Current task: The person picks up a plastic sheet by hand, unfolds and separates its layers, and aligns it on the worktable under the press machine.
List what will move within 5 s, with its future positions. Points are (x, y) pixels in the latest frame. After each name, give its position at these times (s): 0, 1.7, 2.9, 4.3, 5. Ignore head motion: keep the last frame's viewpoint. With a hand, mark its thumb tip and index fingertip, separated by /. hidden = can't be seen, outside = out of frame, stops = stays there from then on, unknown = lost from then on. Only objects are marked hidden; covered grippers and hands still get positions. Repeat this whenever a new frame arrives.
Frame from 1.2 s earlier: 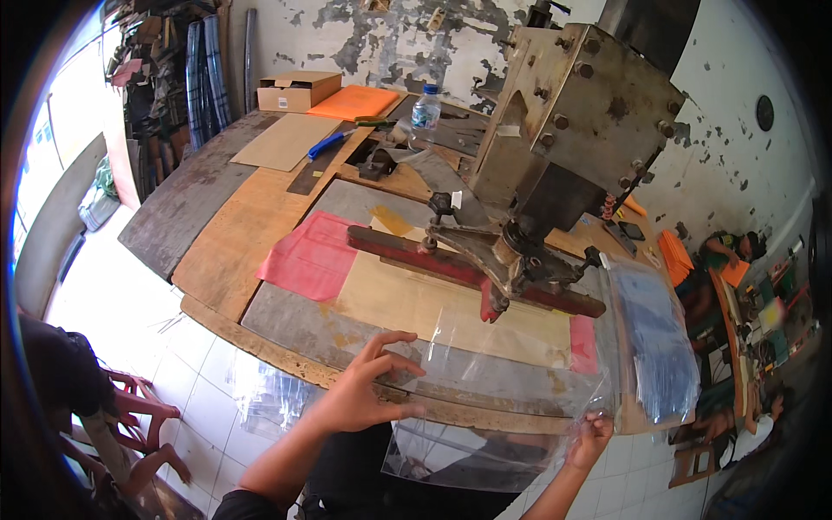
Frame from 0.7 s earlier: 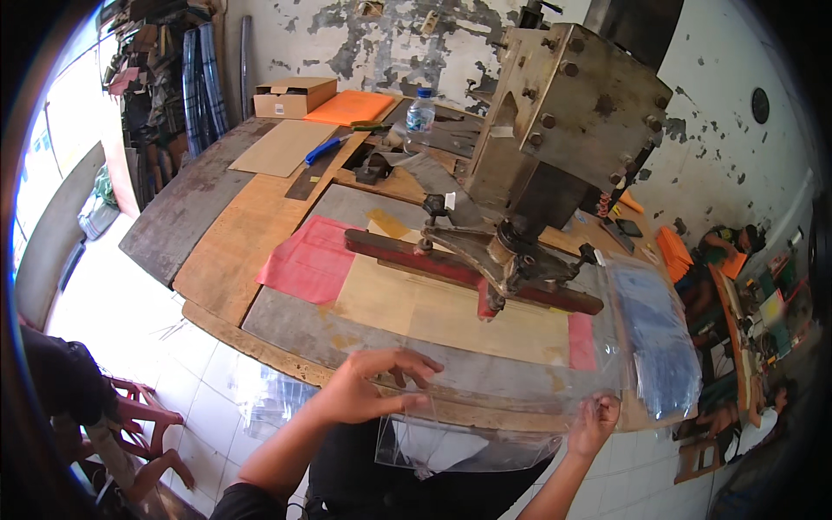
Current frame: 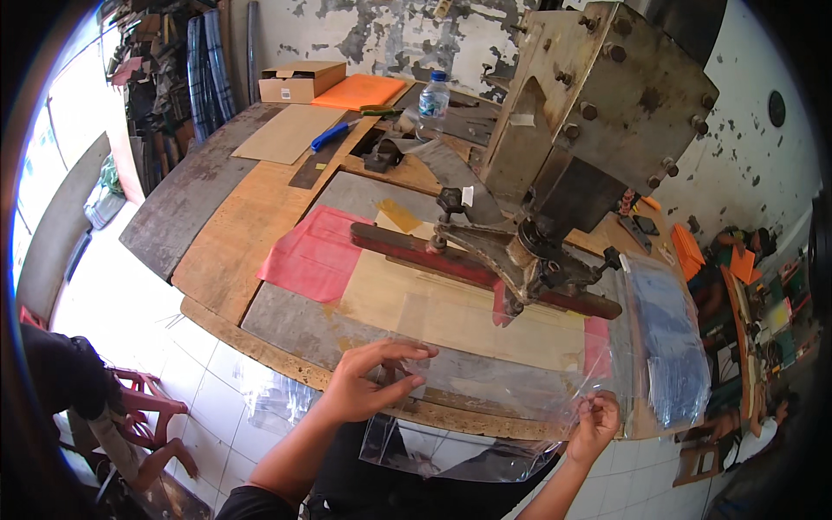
left hand: (418, 378)/(426, 354) (415, 377)/(419, 341) (416, 376)/(419, 351) (393, 350)/(395, 342) (399, 358)/(398, 349)
right hand: (581, 406)/(593, 403) (577, 410)/(588, 406) (583, 408)/(590, 400) (555, 412)/(566, 394) (550, 417)/(571, 391)

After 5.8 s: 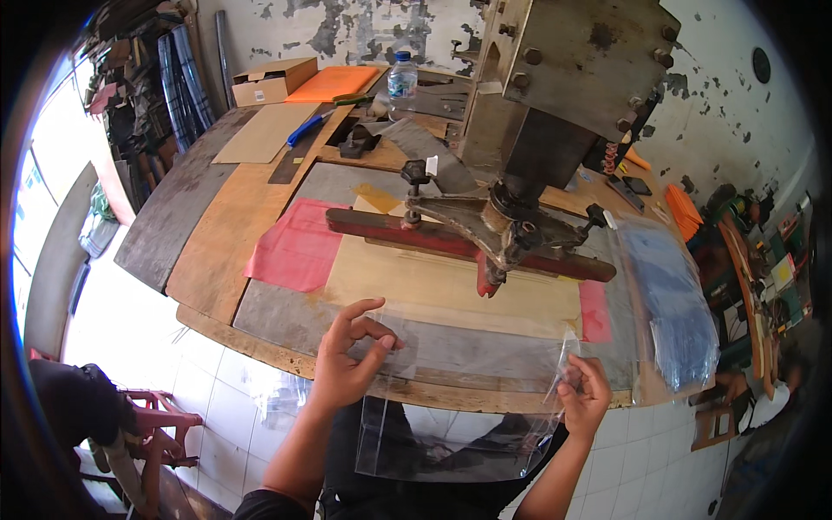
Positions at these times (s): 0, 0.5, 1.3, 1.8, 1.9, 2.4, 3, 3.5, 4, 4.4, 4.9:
clear plastic sheet: (465, 396) (464, 396) (465, 398) (459, 428) (458, 431) (443, 434) (442, 432) (443, 434) (446, 440) (453, 450) (456, 449)
left hand: (386, 341)/(377, 300) (388, 340)/(372, 304) (388, 345)/(376, 313) (383, 433)/(466, 450) (411, 454)/(482, 445) (455, 478)/(485, 410) (461, 461)/(466, 447) (462, 434)/(457, 425) (468, 439)/(469, 429) (475, 435)/(477, 428) (464, 430)/(450, 423)
right hand: (555, 386)/(572, 358) (557, 386)/(573, 358) (559, 388)/(574, 357) (528, 426)/(562, 376) (515, 439)/(553, 386) (491, 466)/(510, 420) (486, 460)/(499, 424) (493, 459)/(508, 417) (483, 457)/(503, 418) (489, 440)/(498, 426) (502, 424)/(513, 414)

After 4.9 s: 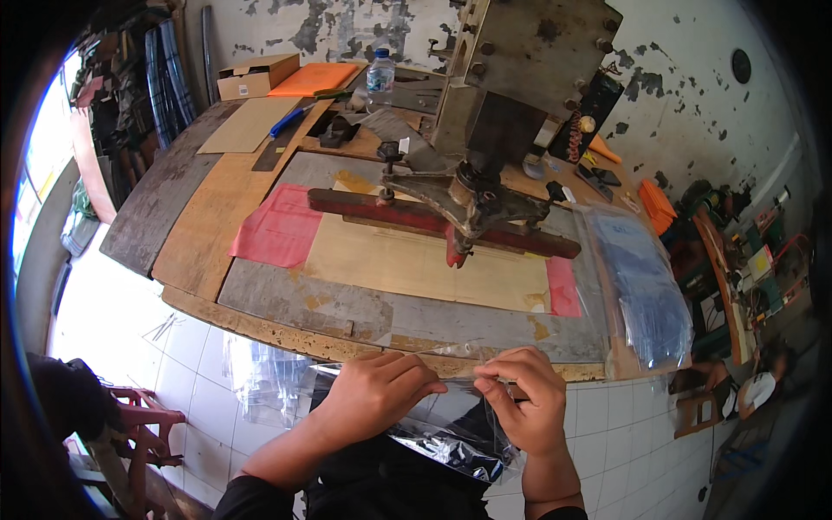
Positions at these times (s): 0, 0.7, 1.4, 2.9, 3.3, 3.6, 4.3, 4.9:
clear plastic sheet: (432, 409) (433, 410) (448, 377) (446, 377) (443, 375) (436, 378) (445, 379) (442, 374)
left hand: (439, 392)/(425, 384) (442, 396)/(443, 375) (383, 338)/(383, 335) (370, 312)/(376, 299) (365, 306)/(373, 300) (355, 301)/(364, 297) (362, 303)/(363, 302) (375, 315)/(374, 315)
right hand: (474, 382)/(484, 371) (482, 378)/(489, 371) (546, 336)/(543, 334) (547, 325)/(545, 328) (549, 329)/(549, 329) (534, 330)/(534, 330) (541, 328)/(538, 328) (548, 328)/(546, 329)

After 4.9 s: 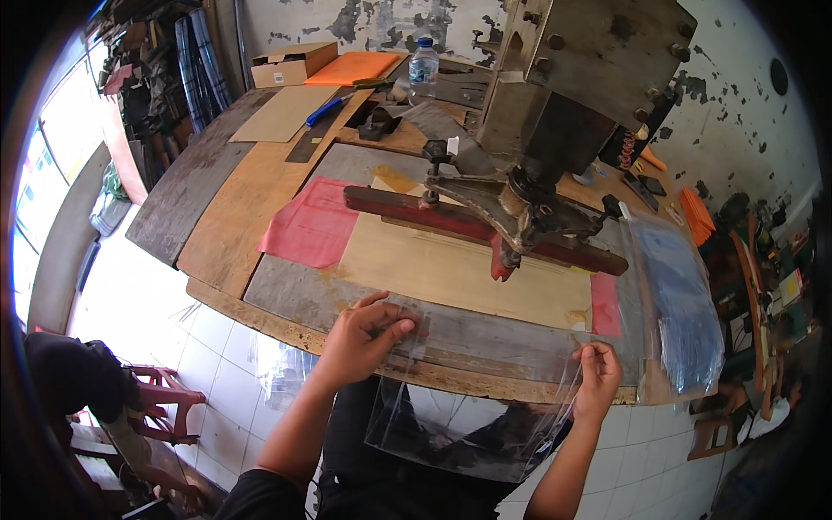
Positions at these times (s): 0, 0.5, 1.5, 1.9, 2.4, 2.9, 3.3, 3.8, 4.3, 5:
clear plastic sheet: (474, 390) (471, 391) (470, 393) (470, 394) (466, 394) (468, 389) (474, 391) (472, 371) stops
left hand: (411, 325)/(409, 324) (404, 317)/(411, 314) (392, 311)/(401, 310) (397, 314)/(405, 308) (390, 331)/(398, 326) (383, 369)/(384, 371) (380, 364)/(382, 360) (400, 272)/(398, 273) stops
right hand: (587, 347)/(584, 348) (582, 347)/(581, 348) (577, 350)/(574, 349) (579, 349)/(576, 349) (573, 365)/(573, 363) (559, 403)/(563, 399) (574, 403)/(577, 399) (569, 303)/(570, 307) stops

